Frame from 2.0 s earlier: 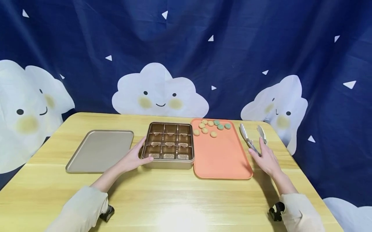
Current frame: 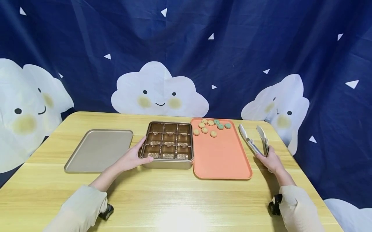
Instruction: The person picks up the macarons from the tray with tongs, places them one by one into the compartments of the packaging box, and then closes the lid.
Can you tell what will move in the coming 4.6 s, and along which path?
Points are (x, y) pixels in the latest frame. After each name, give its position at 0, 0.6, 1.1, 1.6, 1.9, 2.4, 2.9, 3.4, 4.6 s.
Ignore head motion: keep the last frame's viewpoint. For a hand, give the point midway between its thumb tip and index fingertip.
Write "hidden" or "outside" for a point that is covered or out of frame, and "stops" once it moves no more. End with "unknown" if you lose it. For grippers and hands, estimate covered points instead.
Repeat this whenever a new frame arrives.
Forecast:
metal tongs: (256, 142) (261, 140) (256, 137) (238, 141) (235, 146) (230, 146) (230, 147) (230, 147) (211, 161)
yellow macaron: (213, 134) (213, 134) (213, 134) (213, 134) (213, 134) (213, 134) (214, 134) (212, 133) (186, 147)
right hand: (262, 152) (263, 148) (260, 144) (246, 149) (243, 152) (238, 152) (238, 153) (239, 154) (223, 167)

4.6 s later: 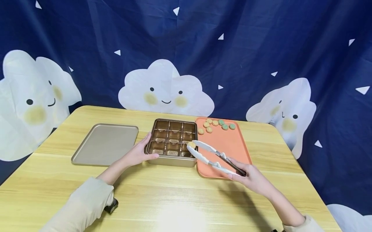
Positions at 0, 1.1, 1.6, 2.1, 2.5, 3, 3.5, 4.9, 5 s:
metal tongs: (216, 160) (226, 147) (221, 144) (218, 142) (219, 144) (226, 150) (223, 152) (225, 141) (226, 142)
yellow macaron: (191, 145) (188, 155) stops
yellow macaron: (201, 131) (201, 131) (201, 131) (201, 131) (202, 132) (206, 135) (198, 134) (173, 153) (173, 153)
right hand: (227, 166) (234, 155) (228, 151) (225, 148) (226, 150) (233, 156) (232, 161) (232, 148) (233, 148)

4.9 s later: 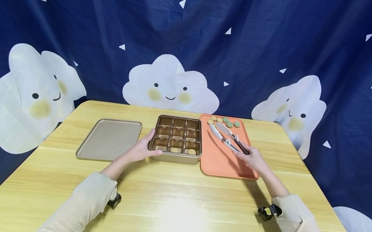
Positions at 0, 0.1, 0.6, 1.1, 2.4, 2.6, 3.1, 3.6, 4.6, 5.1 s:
metal tongs: (230, 139) (230, 140) (229, 139) (229, 138) (232, 137) (228, 138) (206, 146) (188, 150) (226, 135) (229, 138)
yellow macaron: (214, 127) (214, 127) (214, 127) (215, 127) (214, 123) (209, 124) (182, 132) (162, 149) stops
right hand: (237, 147) (237, 147) (236, 145) (235, 144) (239, 146) (236, 148) (215, 155) (198, 159) (232, 144) (235, 144)

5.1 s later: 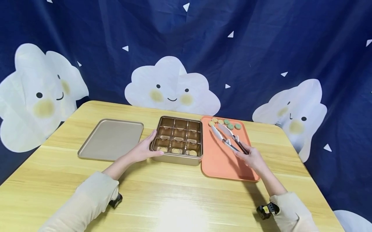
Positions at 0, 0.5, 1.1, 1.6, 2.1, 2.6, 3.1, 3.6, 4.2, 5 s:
metal tongs: (230, 140) (227, 138) (226, 135) (225, 136) (227, 141) (230, 144) (221, 150) (224, 147) (245, 141) (244, 141)
yellow macaron: (212, 123) (212, 123) (212, 123) (212, 123) (213, 129) (213, 129) (199, 133) (196, 140) stops
right hand: (236, 146) (233, 143) (230, 141) (229, 141) (233, 147) (237, 152) (230, 158) (233, 155) (252, 149) (250, 147)

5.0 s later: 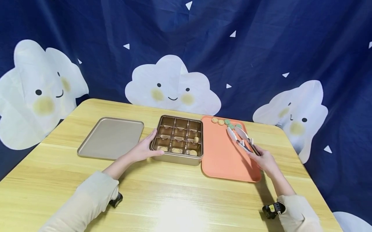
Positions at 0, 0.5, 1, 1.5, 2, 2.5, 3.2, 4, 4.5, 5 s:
metal tongs: (244, 141) (243, 140) (243, 139) (240, 141) (238, 142) (234, 142) (210, 142) (210, 141) (230, 134) (248, 137)
green macaron: (231, 126) (231, 126) (232, 126) (228, 128) (224, 128) (216, 125) (188, 127) (179, 138) stops
right hand: (250, 148) (249, 146) (249, 145) (246, 148) (244, 149) (241, 150) (219, 151) (218, 149) (236, 141) (254, 144)

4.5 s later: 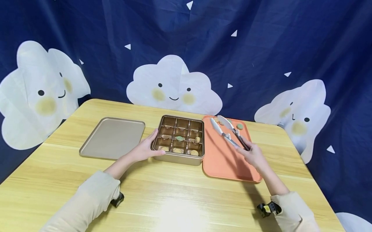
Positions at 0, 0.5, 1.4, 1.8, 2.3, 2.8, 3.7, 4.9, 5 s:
metal tongs: (231, 134) (249, 137) (250, 138) (248, 138) (247, 142) (242, 144) (197, 143) (235, 135) (237, 136)
green macaron: (240, 127) (240, 127) (240, 127) (238, 126) (234, 129) (225, 130) (174, 129) (166, 136) (166, 136)
right hand: (238, 141) (255, 144) (255, 144) (254, 145) (251, 149) (248, 152) (205, 150) (241, 141) (243, 142)

